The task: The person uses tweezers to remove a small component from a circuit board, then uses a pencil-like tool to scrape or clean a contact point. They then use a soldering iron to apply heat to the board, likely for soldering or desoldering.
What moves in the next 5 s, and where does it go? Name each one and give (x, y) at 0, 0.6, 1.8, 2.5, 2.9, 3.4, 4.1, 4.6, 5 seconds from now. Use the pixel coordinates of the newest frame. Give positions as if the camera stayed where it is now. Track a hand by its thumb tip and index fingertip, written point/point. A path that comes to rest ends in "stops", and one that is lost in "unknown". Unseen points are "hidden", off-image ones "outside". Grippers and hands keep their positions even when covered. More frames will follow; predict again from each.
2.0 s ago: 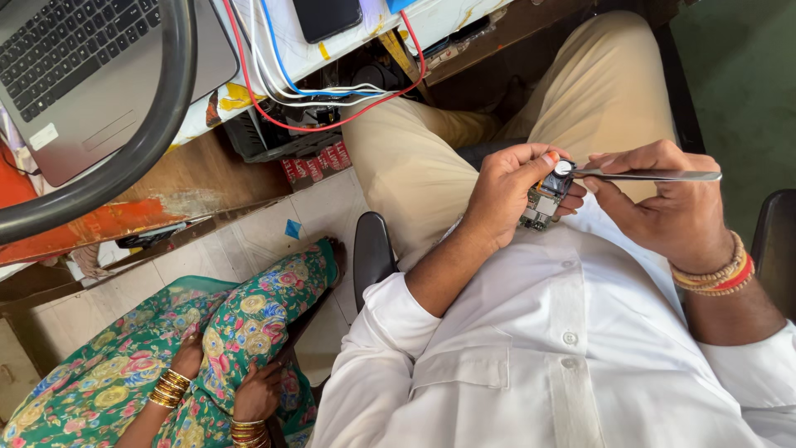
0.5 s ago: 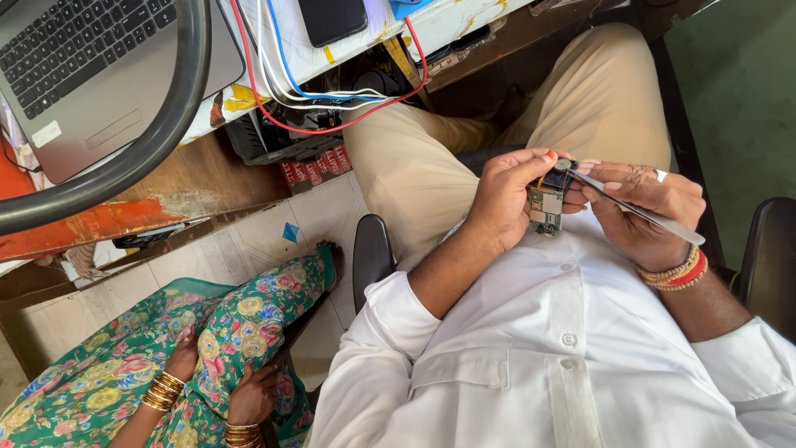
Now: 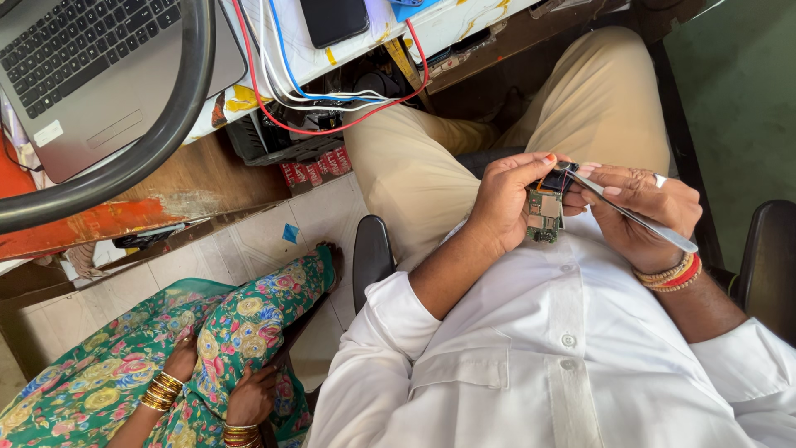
small phone circuit board: (545, 212) (542, 211) (539, 184) (484, 82) (459, 81) (460, 81) (471, 49) outside outside
metal tweezers: (632, 213) (621, 214) (679, 166) (528, 18) (464, 72) (473, 71) (547, 34) outside outside
small black plastic speaker housing: (557, 179) (556, 176) (549, 142) (506, 32) (489, 30) (490, 26) (510, 8) outside outside
left hand: (546, 158)/(567, 161) (544, 154)/(570, 156) (546, 155)/(552, 147) (472, 54)/outside (455, 52)/outside (442, 45)/(455, 1) (464, 3)/outside outside outside
right hand: (585, 190)/(613, 187) (576, 190)/(606, 191) (651, 163)/(641, 158) (492, 15)/outside (448, 25)/(429, 3) outside/(446, 9) outside outside outside

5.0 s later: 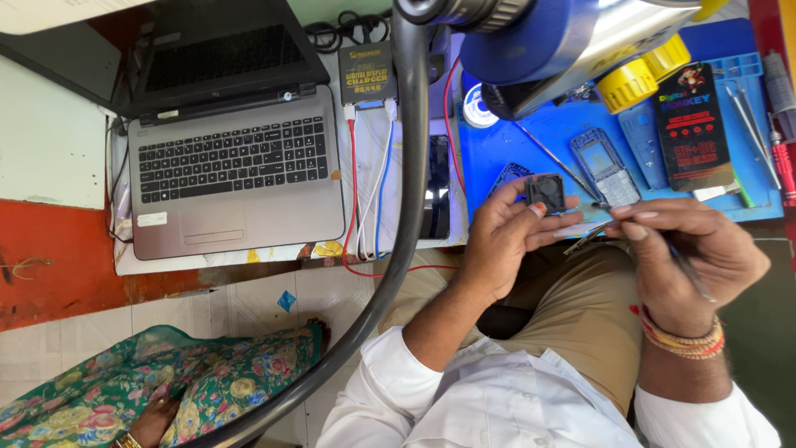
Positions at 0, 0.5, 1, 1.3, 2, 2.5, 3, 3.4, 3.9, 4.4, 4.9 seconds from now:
small phone circuit board: (587, 238) (589, 207) (589, 213) (551, 231) (549, 289) (513, 303) (427, 311) (431, 300) (429, 300) (426, 304) (426, 306)
metal tweezers: (684, 265) (605, 201) (593, 207) (564, 226) (640, 274) (627, 205) (654, 174) (721, 143) outside (615, 221) (688, 196)
small black plastic speaker housing: (546, 193) (441, 188) (413, 183) (422, 180) stops
black and red screen protector package: (692, 128) (692, 128) (692, 128) (692, 128) (692, 128) (692, 128) (692, 128) (692, 107) outside outside outside
keypad phone front cover: (606, 169) (606, 169) (606, 169) (606, 169) (606, 169) (606, 169) (606, 169) (606, 169) (606, 169) (606, 169) (648, 147)
left hand: (537, 205)/(548, 185) (439, 200)/(439, 183) (403, 190)/(386, 179) (513, 260)/(504, 216) (531, 297)/(557, 267) (501, 324)/(527, 276) (425, 334)/(432, 283) (429, 321)/(435, 273) (424, 320)/(429, 273) (423, 326)/(429, 278) (422, 326)/(427, 282)
right hand: (634, 214)/(646, 216) (649, 206)/(646, 204) (643, 215)/(644, 216) (587, 218)/(593, 220) (583, 250)/(592, 240) (606, 206)/(644, 184) (653, 182)/(677, 155) (695, 160)/(741, 122) outside (605, 222)/(638, 198) (657, 196)/(690, 168)

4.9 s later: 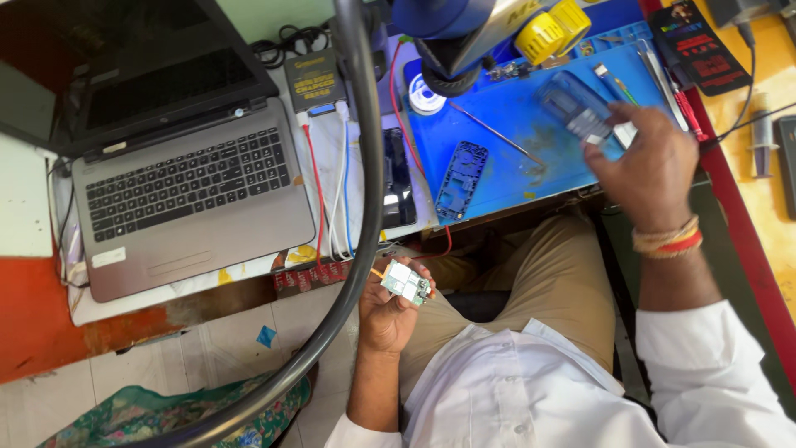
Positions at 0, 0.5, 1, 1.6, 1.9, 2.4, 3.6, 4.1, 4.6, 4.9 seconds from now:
small phone circuit board: (405, 284) (411, 278) (418, 275) (415, 278) (415, 283) (415, 292) (441, 292) (427, 309) (408, 315) (421, 310)
metal tweezers: (615, 142) (672, 108) (655, 114) (580, 150) (581, 114) (530, 155) hidden (482, 227) (462, 190) (575, 129)
keypad phone front cover: (576, 109) (635, 82) (622, 79) stops
blue phone inner frame: (461, 179) (461, 179) (461, 179) (461, 179) (461, 179) (461, 179) (461, 179) (461, 179) (455, 153) (571, 98)
thin metal rod tool: (496, 133) (496, 133) (496, 133) (496, 133) (496, 133) (495, 129) (792, 203) (789, 198) (785, 192) (785, 192)
left hand: (406, 302)/(403, 262) (411, 297)/(409, 257) (419, 292)/(417, 255) (416, 297)/(411, 257) (415, 303)/(413, 261) (415, 311)/(413, 269) (438, 309)/(441, 267) (427, 330)/(427, 286) (410, 335)/(404, 294) (422, 330)/(416, 290)
right hand: (591, 146)/(612, 116) (655, 115)/(682, 87) (645, 119)/(651, 103) (595, 135)/(600, 139) (593, 101)/(595, 102) (532, 149)/(536, 147) outside (457, 231)/(505, 185) (464, 193)/(495, 123) (576, 133)/(621, 65)

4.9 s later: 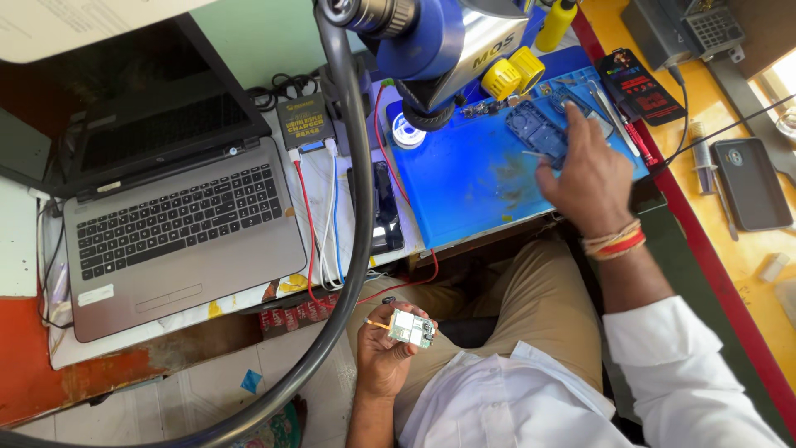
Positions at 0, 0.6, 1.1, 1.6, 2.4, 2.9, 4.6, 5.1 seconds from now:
small phone circuit board: (412, 329) (423, 323) (425, 323) (430, 320) (457, 293) (484, 245) (482, 191) (482, 191)
metal tweezers: (541, 156) (545, 145) (586, 117) (598, 111) (579, 189) (529, 271) hidden hidden
blue phone inner frame: (535, 129) (540, 126) (577, 99) (588, 96) (597, 107) stops
blue phone back cover: (542, 137) (545, 131) (576, 107) (586, 104) hidden hidden hidden hidden
left hand: (413, 348)/(406, 310) (429, 342)/(420, 305) (430, 341)/(422, 305) (435, 339)/(428, 301) (461, 318)/(449, 272) (484, 266)/(473, 227) (462, 291)/(457, 280) (406, 376)/(403, 372)
right hand: (542, 159)/(574, 100) (543, 152)/(565, 95) (577, 128)/(601, 72) (587, 121)/(608, 78) (567, 197)/(573, 190) (490, 267)/(498, 230) unknown

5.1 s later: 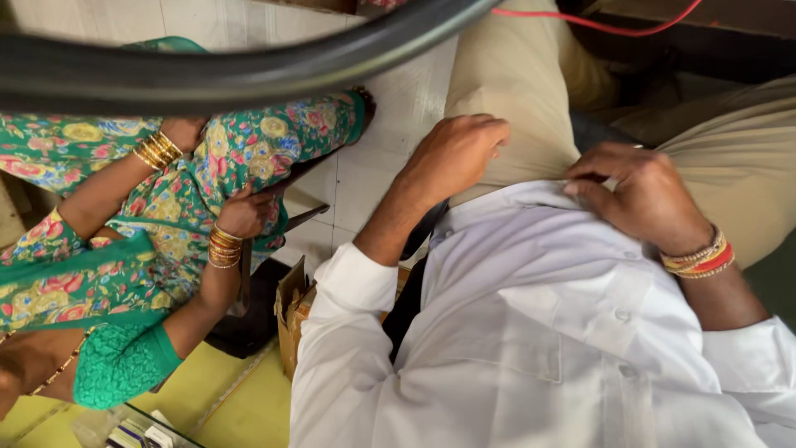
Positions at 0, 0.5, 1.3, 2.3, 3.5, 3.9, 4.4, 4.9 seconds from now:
left hand: (498, 153)/(496, 147) (503, 214)/(514, 212) outside outside outside outside outside outside
right hand: (566, 187)/(569, 176) (539, 212)/(536, 203) outside outside outside outside outside outside

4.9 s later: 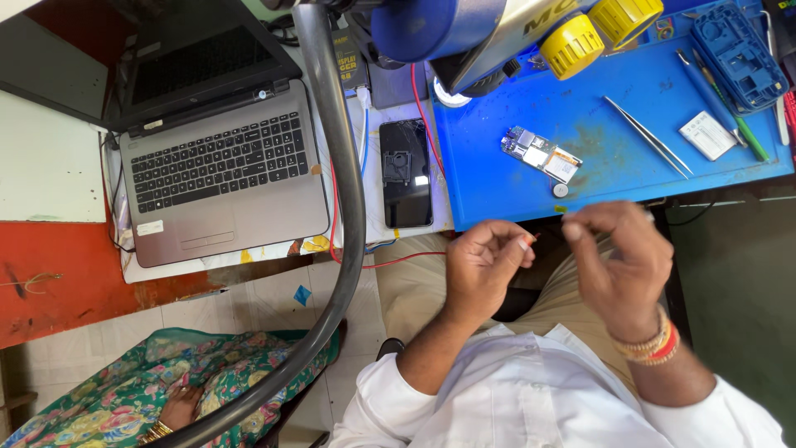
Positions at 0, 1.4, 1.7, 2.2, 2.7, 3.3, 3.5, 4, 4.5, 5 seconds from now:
small phone circuit board: (541, 154) (550, 147) (544, 153) (570, 149) stops
left hand: (523, 239)/(527, 238) (508, 154)/(506, 149) (509, 155)/(505, 149) (522, 161)/(516, 158) (526, 165)/(519, 162) (527, 164)/(519, 161) (528, 163)/(519, 162) (527, 164)/(519, 161) (528, 164)/(520, 161) (546, 199)/(542, 190)
right hand: (569, 219)/(577, 215) (580, 146)/(565, 111) (569, 156)/(547, 109) (573, 165)/(610, 86) (576, 167)/(623, 88) (577, 166)/(626, 91) (577, 167)/(623, 92) (575, 165)/(615, 90) (605, 144)/(626, 120) (571, 201)/(565, 193)

